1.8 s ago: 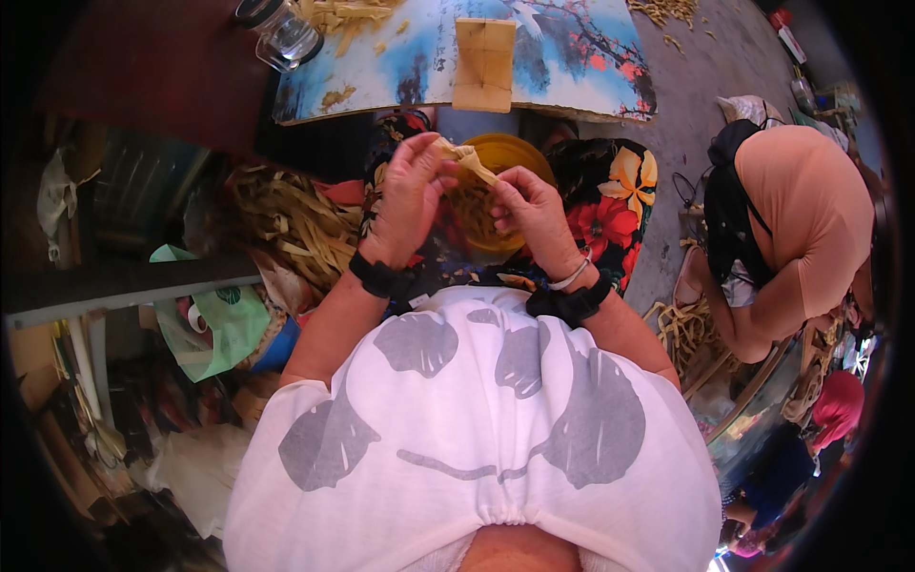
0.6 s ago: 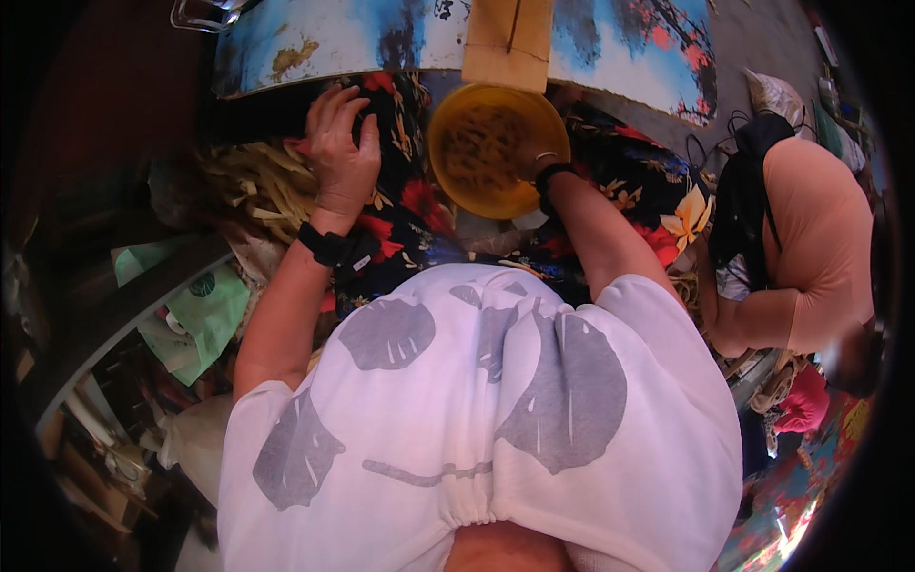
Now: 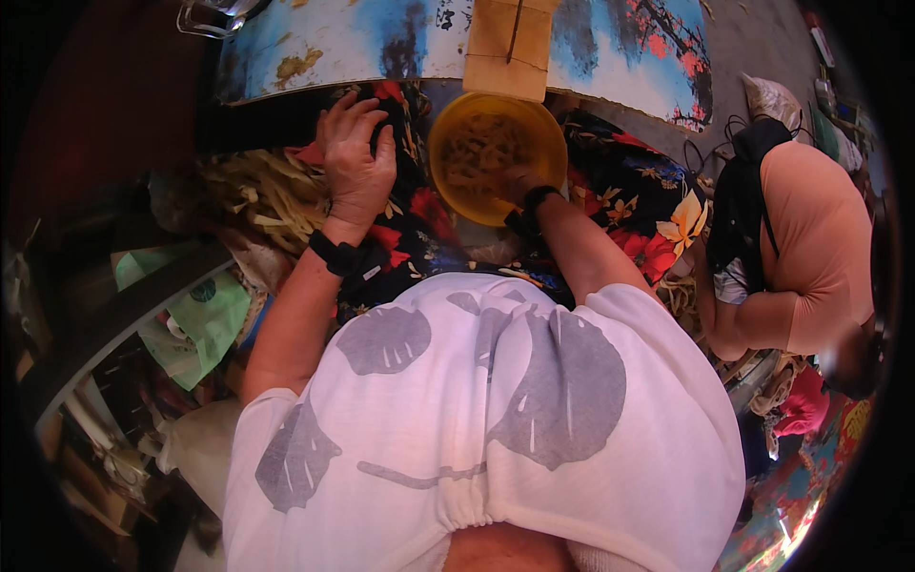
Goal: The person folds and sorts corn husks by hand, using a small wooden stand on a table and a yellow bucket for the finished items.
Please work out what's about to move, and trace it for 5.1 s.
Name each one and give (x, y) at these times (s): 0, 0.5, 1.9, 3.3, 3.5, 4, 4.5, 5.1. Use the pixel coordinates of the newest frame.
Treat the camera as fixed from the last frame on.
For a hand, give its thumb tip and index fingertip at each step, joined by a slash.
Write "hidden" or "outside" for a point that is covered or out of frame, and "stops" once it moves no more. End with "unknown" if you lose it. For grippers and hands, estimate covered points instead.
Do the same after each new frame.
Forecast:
pale corn husk strip: hidden (471, 166) (539, 167) (540, 14) (557, 30) (525, 157) hidden hidden
left hand: (386, 127)/(384, 114) (434, 149)/(434, 138) (504, 199)/(505, 194) (478, 7)/(469, 14) (458, 31)/(464, 45) (503, 165)/(520, 137) (431, 159)/(436, 158) (371, 130)/(373, 109)
right hand: (499, 192)/(492, 183) (479, 182)/(471, 173) (522, 190)/(512, 182) (554, 23)/(559, 19) (564, 40)/(562, 42) (508, 158)/(516, 125) (539, 140)/(539, 134) (483, 193)/(475, 179)

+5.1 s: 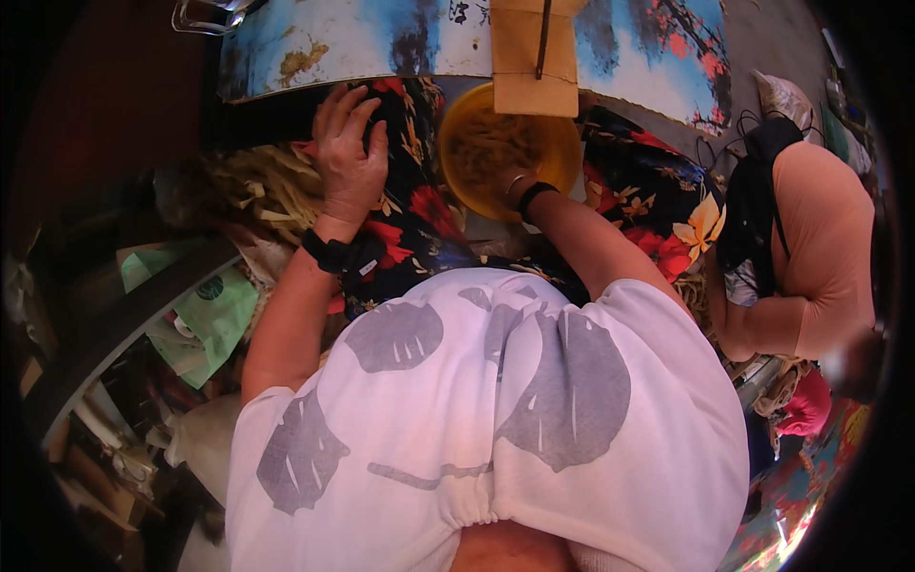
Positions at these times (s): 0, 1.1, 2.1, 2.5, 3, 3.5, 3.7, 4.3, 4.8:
long corn husk strip: hidden (510, 215) (505, 160) (515, 156) (523, 143) (586, 69) (552, 71) (625, 153) (451, 303)
left hand: (376, 122)/(376, 101) (491, 167)/(510, 157) (497, 142)/(501, 124) (499, 136)/(522, 108) (524, 153)/(529, 136) (585, 280)/(599, 248) (581, 283)/(595, 248) (570, 284)/(583, 249) (582, 332)/(605, 329)
right hand: (491, 185)/(483, 171) (526, 228)/(510, 222) (506, 152)/(490, 151) (536, 136)/(508, 129) (543, 101)/(506, 97) (622, 63)/(579, 45) (589, 74)/(570, 63) (532, 146)/(535, 136) (392, 410)/(377, 413)

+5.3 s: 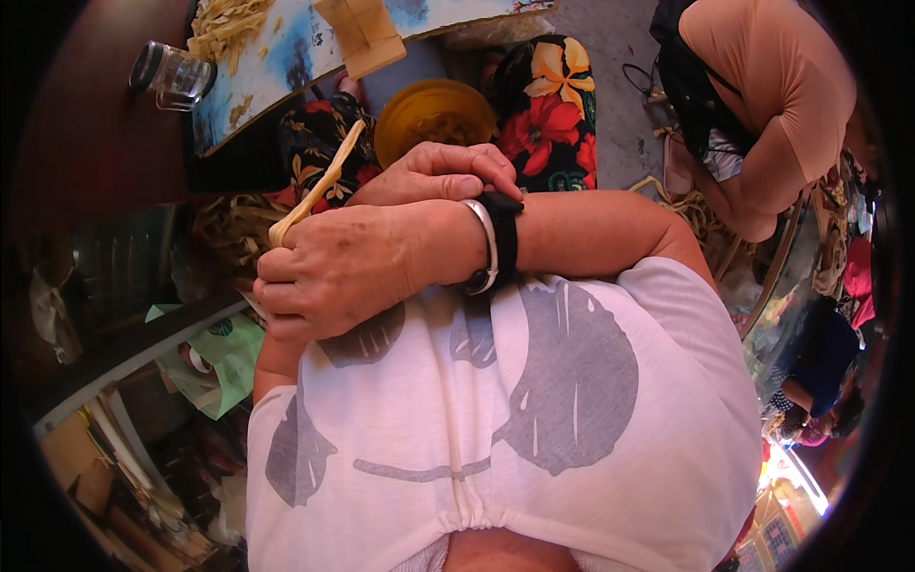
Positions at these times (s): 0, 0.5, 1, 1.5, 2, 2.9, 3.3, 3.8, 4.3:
long corn husk strip: (310, 196) (321, 179) (405, 98) (373, 146) (396, 137) (438, 103) (433, 113) (421, 121) hidden
left hand: (483, 192)/(507, 200) (471, 173)/(491, 182) (408, 200)/(422, 183) (439, 176)/(453, 145) (474, 164)/(475, 155) (488, 152)/(480, 156) (485, 156)/(484, 165) (484, 145)/(476, 154) (495, 111)/(490, 116)
right hand: (302, 314)/(301, 307) (313, 288)/(309, 283) (359, 188)/(344, 182) (374, 214)/(356, 209) (369, 226)/(350, 219) (381, 247)/(359, 237) (400, 254)/(380, 244) (400, 247)/(381, 234) (387, 237)/(370, 221)

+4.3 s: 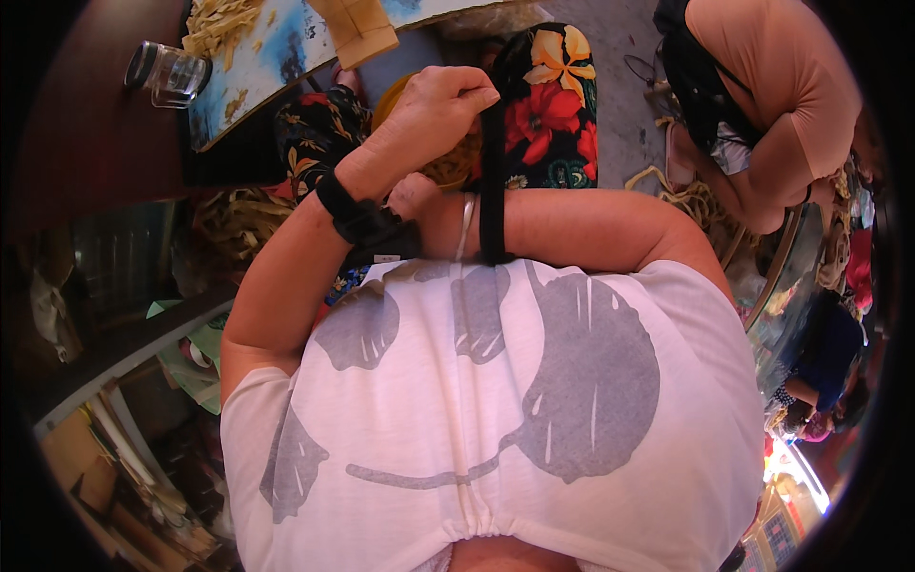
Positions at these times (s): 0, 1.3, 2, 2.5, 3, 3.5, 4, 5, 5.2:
long corn husk strip: hidden hidden (375, 166) (378, 15) (354, 27) (379, 12) (354, 96) (377, 84) (380, 81)
left hand: (493, 99)/(488, 104) (529, 133)/(528, 126) (500, 176)/(520, 155) (476, 168)/(504, 162) (478, 162)/(481, 155) (416, 130)/(424, 123) (337, 93)/(329, 88) (367, 115)/(372, 105) (368, 110)/(371, 110)
right hand: (386, 228)/(369, 211) (394, 202)/(389, 195) (378, 162)/(388, 164) (391, 1)/(364, 9) (371, 43)/(361, 31) (385, 6)/(379, 15) (356, 81)/(349, 91) (363, 79)/(364, 69) (359, 108)/(360, 95)

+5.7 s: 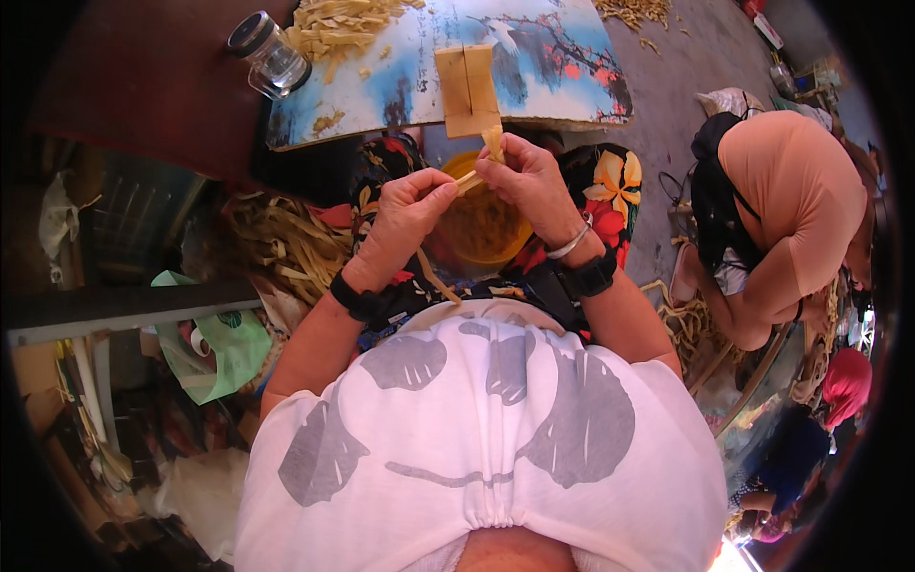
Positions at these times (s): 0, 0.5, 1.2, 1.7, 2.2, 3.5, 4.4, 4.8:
long corn husk strip: (479, 169) (477, 69) (444, 100) (460, 173) (455, 189) (483, 196) (477, 192) (456, 170)
left hand: (453, 184)/(459, 187) (446, 74)/(443, 75) (440, 109)/(452, 105) (458, 181)/(457, 172) (452, 186)/(468, 194) (476, 196)/(484, 170) (462, 185)/(461, 184) (467, 179)/(471, 170)
right hand: (480, 164)/(476, 159) (495, 67)/(497, 67) (498, 127)/(498, 128) (464, 177)/(461, 164) (472, 218)/(465, 201) (486, 187)/(485, 178) (482, 205)/(484, 188) (481, 195)/(487, 188)

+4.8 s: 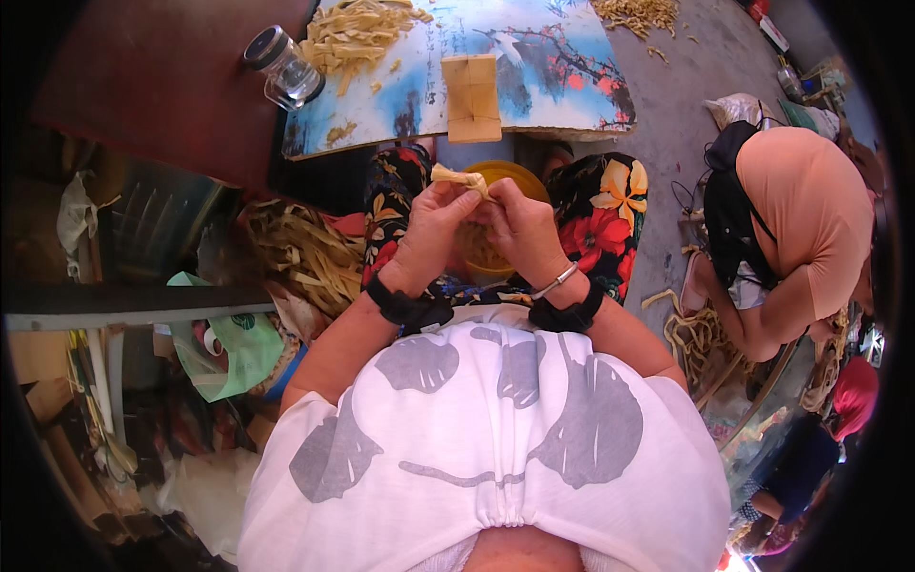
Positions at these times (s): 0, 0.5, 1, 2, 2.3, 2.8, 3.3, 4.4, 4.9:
long corn husk strip: (463, 180) (488, 186) (487, 181) (479, 86) (439, 84) (461, 75) (463, 74) (489, 204) hidden
small wooden stand: (472, 97) (472, 97) (472, 97) (472, 97) (472, 97) (472, 97) (472, 97) (472, 97) (466, 119)
left hand: (473, 189)/(478, 180) (481, 212)/(489, 214) (475, 208)/(479, 226) (458, 87)/(458, 85) (441, 87)/(446, 86) (470, 80)/(469, 85) (470, 74)/(472, 79) (452, 121)/(451, 102) (468, 150)/(463, 130)
right hand: (487, 204)/(493, 198) (487, 184)/(492, 179) (479, 188)/(477, 186) (485, 85)/(495, 84) (492, 88)/(500, 89) (482, 89)/(490, 91) (482, 84)/(483, 83) (487, 206)/(496, 191) (506, 162)/(507, 138)

